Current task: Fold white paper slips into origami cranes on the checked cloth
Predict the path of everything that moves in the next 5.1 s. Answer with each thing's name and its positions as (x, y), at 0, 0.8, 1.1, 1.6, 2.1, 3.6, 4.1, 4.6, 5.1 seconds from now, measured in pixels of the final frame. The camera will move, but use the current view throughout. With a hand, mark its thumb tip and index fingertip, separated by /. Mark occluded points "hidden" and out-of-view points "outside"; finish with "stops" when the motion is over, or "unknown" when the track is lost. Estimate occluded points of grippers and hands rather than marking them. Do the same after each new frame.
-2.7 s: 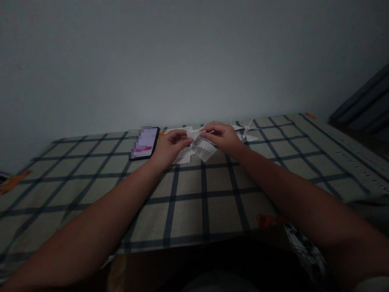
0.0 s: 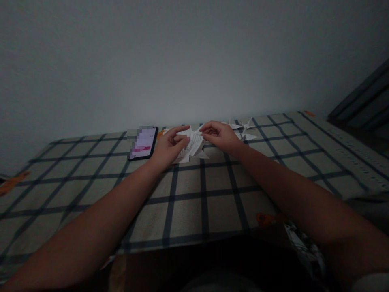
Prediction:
white printed paper slip: (194, 143) (196, 142) (199, 147) (188, 126) (189, 131) (187, 130) (189, 136) (193, 140) (193, 140)
left hand: (192, 140)/(190, 128) (193, 140)/(191, 130) (194, 141)/(193, 138) (184, 133)/(177, 128) (193, 142)/(182, 129) (192, 139)/(183, 130) (193, 142)/(190, 136) (197, 147)/(195, 135) (191, 139)/(190, 138)

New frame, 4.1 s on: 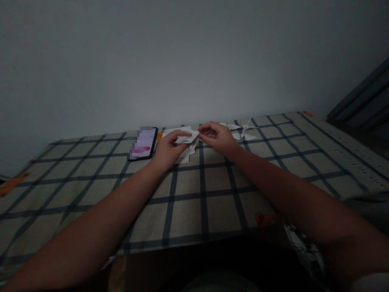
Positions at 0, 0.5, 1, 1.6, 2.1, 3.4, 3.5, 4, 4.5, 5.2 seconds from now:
white printed paper slip: (188, 137) (193, 141) (193, 141) (193, 141) (193, 147) stops
left hand: (193, 143)/(190, 137) (197, 148)/(194, 135) (191, 140)/(190, 138) (190, 141)/(191, 138) (191, 141)/(190, 142) (193, 141)/(192, 138) (192, 140)/(192, 139) (190, 138)/(190, 138) (192, 138)/(190, 137) (197, 145)/(195, 145)
right hand: (198, 138)/(197, 132) (199, 136)/(201, 136) (198, 138)/(198, 139) (196, 138)/(195, 140) (196, 140)/(194, 141) (194, 141)/(194, 140) (195, 140)/(195, 138) (196, 139)/(196, 141) (197, 139)/(194, 139) (196, 138)/(194, 131)

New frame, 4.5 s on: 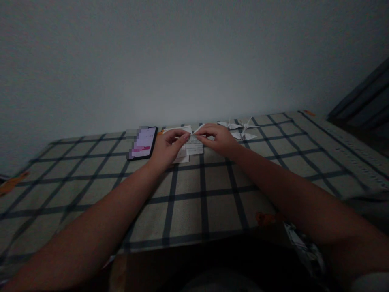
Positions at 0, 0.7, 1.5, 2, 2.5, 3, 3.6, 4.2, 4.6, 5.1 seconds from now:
white printed paper slip: (194, 145) (196, 145) (189, 136) (187, 135) (191, 139) (195, 137) (194, 144) stops
left hand: (192, 137)/(190, 136) (197, 144)/(195, 144) (189, 137)/(190, 133) (191, 135)/(190, 135) (194, 139)/(193, 139) (195, 139)/(193, 143) (192, 136)/(192, 140) (193, 141)/(190, 142) (196, 143)/(194, 145) (194, 139)/(194, 142)
right hand: (197, 138)/(194, 138) (196, 138)/(194, 131) (198, 138)/(197, 136) (195, 135)/(195, 138) (196, 135)/(197, 139) (199, 133)/(204, 136) (196, 142)/(202, 144) (197, 142)/(203, 145) (196, 142)/(198, 142) (195, 146)/(199, 147)

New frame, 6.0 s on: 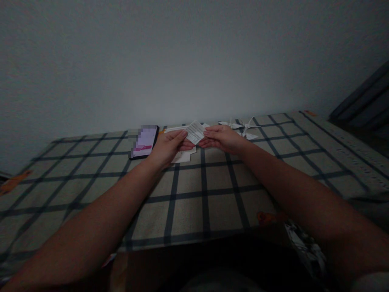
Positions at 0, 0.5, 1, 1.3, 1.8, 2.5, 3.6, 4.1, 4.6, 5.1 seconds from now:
white printed paper slip: (194, 133) (193, 135) (194, 139) (194, 142) (195, 143) (192, 145) (196, 132) (198, 128) (197, 130) (198, 132)
left hand: (191, 131)/(194, 135) (197, 143)/(195, 143) (197, 140)/(196, 144) (196, 141)/(195, 142) (195, 139)/(196, 139) (195, 138)/(191, 141) (201, 143)/(198, 136) (202, 137)/(200, 137) (198, 138)/(197, 135) (190, 128)/(190, 126)
right hand: (202, 135)/(198, 136) (201, 137)/(196, 137) (198, 143)/(200, 142) (199, 140)/(197, 138) (199, 141)/(196, 138) (197, 144)/(197, 145) (203, 133)/(203, 133) (205, 130)/(206, 131) (206, 127)/(203, 129) (205, 132)/(202, 134)

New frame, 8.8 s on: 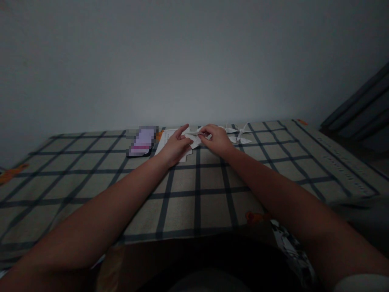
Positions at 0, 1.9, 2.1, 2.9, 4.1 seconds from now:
right hand: (200, 136)/(199, 137) (195, 140)/(193, 134) (195, 138)/(193, 134) (197, 142)/(191, 139) (198, 138)/(193, 136)

